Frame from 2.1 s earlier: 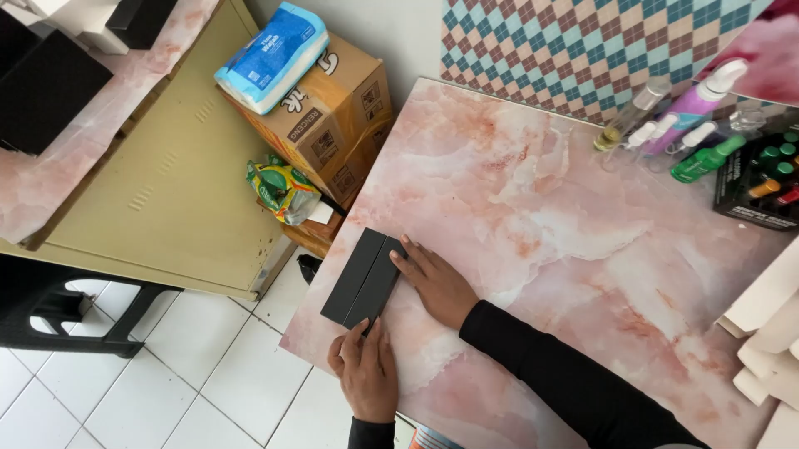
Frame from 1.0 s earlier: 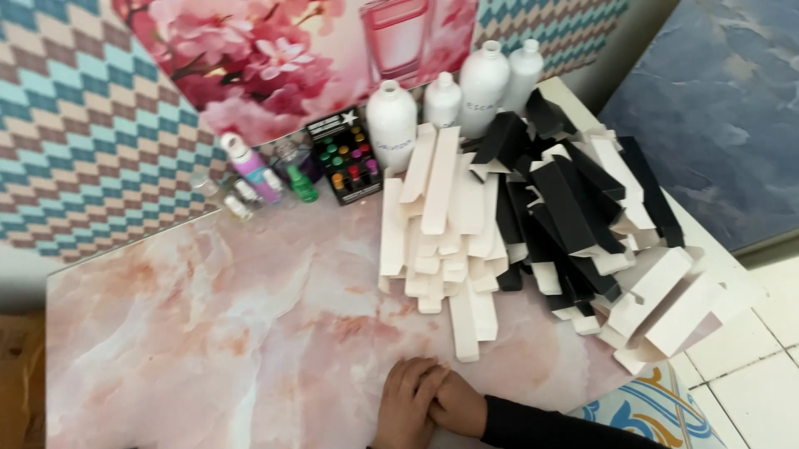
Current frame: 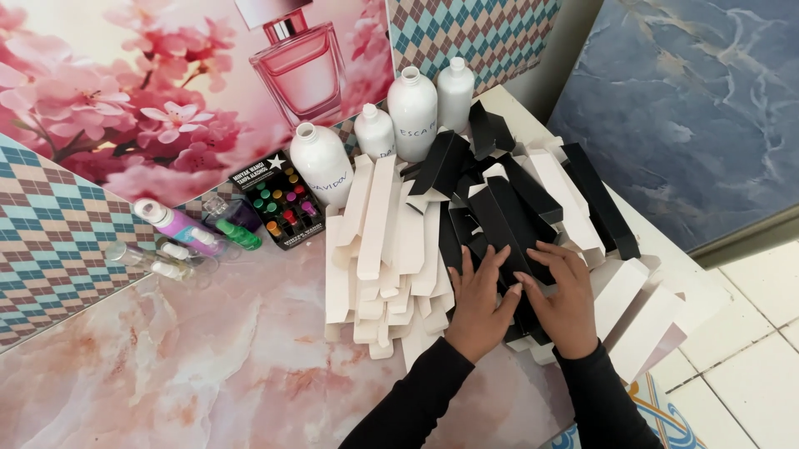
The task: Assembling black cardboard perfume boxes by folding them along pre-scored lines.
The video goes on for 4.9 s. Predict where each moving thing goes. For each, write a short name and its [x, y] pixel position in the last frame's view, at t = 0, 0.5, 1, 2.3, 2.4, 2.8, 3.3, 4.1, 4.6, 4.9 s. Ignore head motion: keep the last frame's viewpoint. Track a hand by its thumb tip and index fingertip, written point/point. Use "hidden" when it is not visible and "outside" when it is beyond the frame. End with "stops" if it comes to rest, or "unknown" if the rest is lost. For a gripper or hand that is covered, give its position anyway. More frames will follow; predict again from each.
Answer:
black cardboard perfume box with white-lined flaps: [507, 228] [502, 247] [320, 379] outside outside outside outside outside outside [308, 408]
left hand: [519, 288]/[508, 248] [493, 287]/[483, 251] [320, 382]/[289, 350] [290, 413]/[260, 386] [289, 415]/[259, 388] [296, 413]/[263, 390] [296, 412]/[271, 396] [283, 409]/[269, 396] [278, 412]/[281, 432] [267, 416]/[272, 387]
right hand: [522, 273]/[530, 252] [507, 294]/[511, 286] outside/[363, 434] [306, 395]/[303, 393] [308, 400]/[305, 387] [306, 400]/[305, 400] [304, 399]/[308, 402] [318, 391]/[315, 384] [319, 391]/[318, 384] [329, 353]/[337, 354]

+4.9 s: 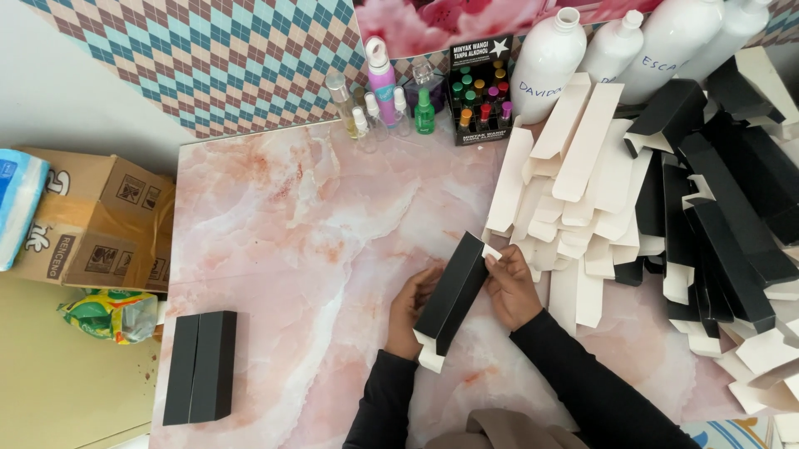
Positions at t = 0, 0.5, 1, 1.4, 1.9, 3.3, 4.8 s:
black cardboard perfume box with white-lined flaps: [452, 294] [401, 274] [455, 327] [460, 328] [464, 336] [470, 336] [477, 330]
left hand: [435, 284]/[438, 262] [379, 272]/[385, 255] [451, 301]/[448, 283] [456, 312]/[422, 264] [452, 303]/[441, 291] [445, 291]/[442, 302] [440, 306]/[421, 278]
right hand: [488, 255]/[496, 259] [442, 314]/[455, 307] [462, 284]/[464, 270] [463, 278]/[463, 285] [460, 281]/[462, 290] [459, 286]/[457, 285] [492, 325]/[492, 314]

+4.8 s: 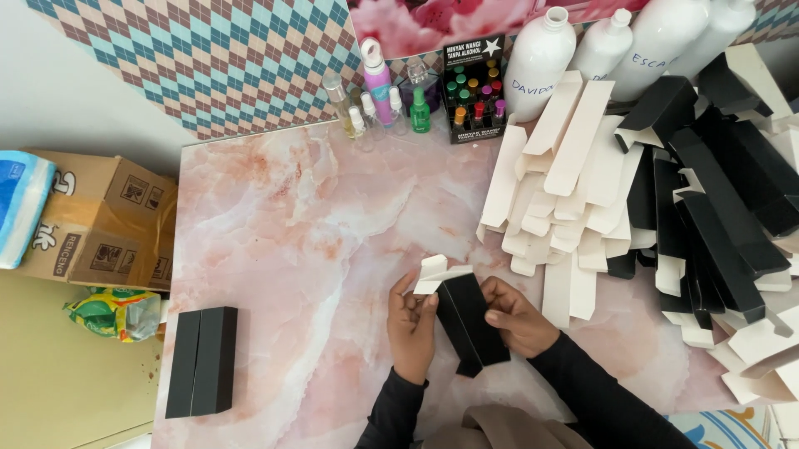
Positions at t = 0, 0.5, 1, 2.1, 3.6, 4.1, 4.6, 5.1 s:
black cardboard perfume box with white-lined flaps: [471, 321] [468, 323] [477, 329] [445, 314] [449, 304] stops
left hand: [433, 297]/[416, 271] [476, 328]/[463, 294] [479, 330]/[461, 284] [430, 305]/[425, 281] [459, 300]/[442, 269] [477, 347]/[443, 271] [478, 343]/[443, 270] [472, 321]/[442, 269]
right hand: [484, 315]/[485, 305] [473, 332]/[492, 294] [487, 290]/[506, 271] [461, 340]/[467, 327] [464, 314]/[469, 313] [457, 254]/[467, 259] [467, 290]/[475, 292] [483, 347]/[488, 352]

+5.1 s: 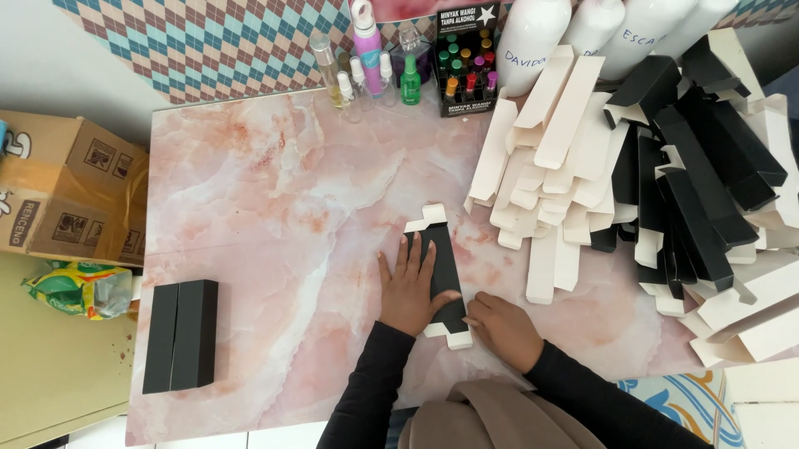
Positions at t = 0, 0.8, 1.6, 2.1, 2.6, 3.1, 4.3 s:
left hand: [461, 294]/[432, 243] [426, 272]/[417, 241] [444, 277]/[421, 241] [445, 277]/[436, 247] [443, 276]/[437, 245] [442, 278]/[427, 244] [433, 285]/[420, 252]
right hand: [470, 320]/[475, 324] [441, 268]/[431, 259] [451, 333]/[439, 326] [457, 247]/[446, 235] [475, 325]/[460, 305] [479, 323]/[470, 319] [437, 273]/[429, 264]

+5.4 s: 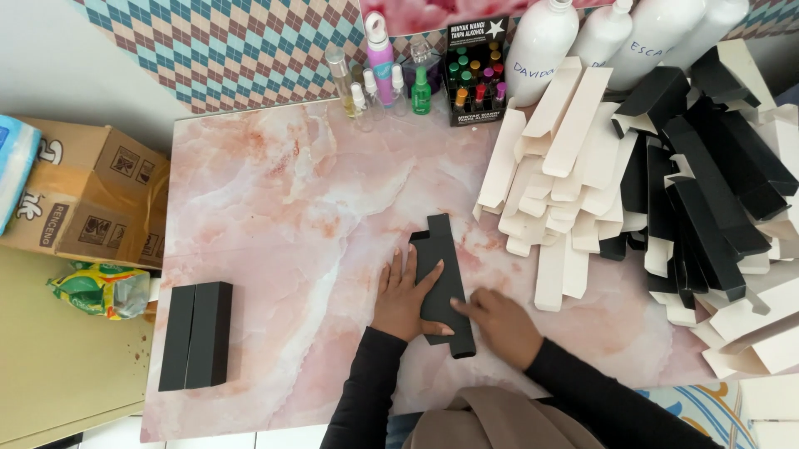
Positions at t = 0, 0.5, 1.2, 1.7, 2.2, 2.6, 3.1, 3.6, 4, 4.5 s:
left hand: [454, 334]/[442, 262] [452, 337]/[441, 262] [453, 337]/[439, 261] [455, 331]/[440, 260] [455, 331]/[438, 261] [457, 333]/[421, 250] [435, 293]/[416, 249] [448, 308]/[427, 259] [450, 325]/[430, 258] [455, 320]/[437, 259]
right hand: [479, 315]/[453, 301] [469, 250]/[455, 230] [467, 255]/[455, 245] [478, 329]/[466, 314] [479, 316]/[472, 295] [461, 281]/[455, 257] [441, 291]/[439, 260] [451, 279]/[441, 268] [456, 258]/[437, 252] [475, 328]/[456, 326]

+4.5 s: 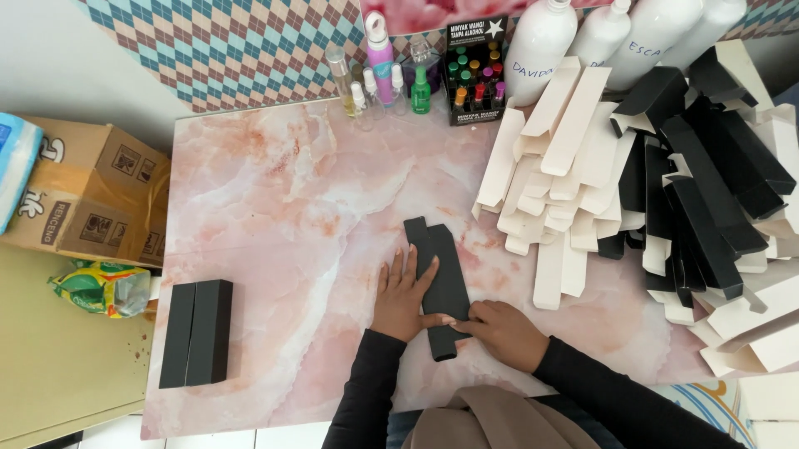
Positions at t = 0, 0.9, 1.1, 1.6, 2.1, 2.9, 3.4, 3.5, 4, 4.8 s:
black cardboard perfume box with white-lined flaps: [439, 287] [440, 287] [439, 286] [438, 286] [438, 284] [441, 285] [437, 279] [436, 280] [467, 292] [474, 303]
left hand: [453, 319]/[436, 258] [452, 324]/[435, 259] [451, 322]/[433, 258] [453, 322]/[432, 257] [451, 321]/[432, 257] [457, 324]/[428, 252] [447, 300]/[411, 248] [443, 295]/[409, 248] [468, 314]/[447, 267] [462, 325]/[466, 297]
right hand: [474, 327]/[455, 325] [476, 273]/[457, 268] [470, 264]/[443, 251] [485, 321]/[458, 310] [484, 320]/[457, 311] [492, 311]/[476, 289] [450, 311]/[449, 269] [455, 312]/[452, 281] [465, 315]/[474, 275] [493, 322]/[478, 293]

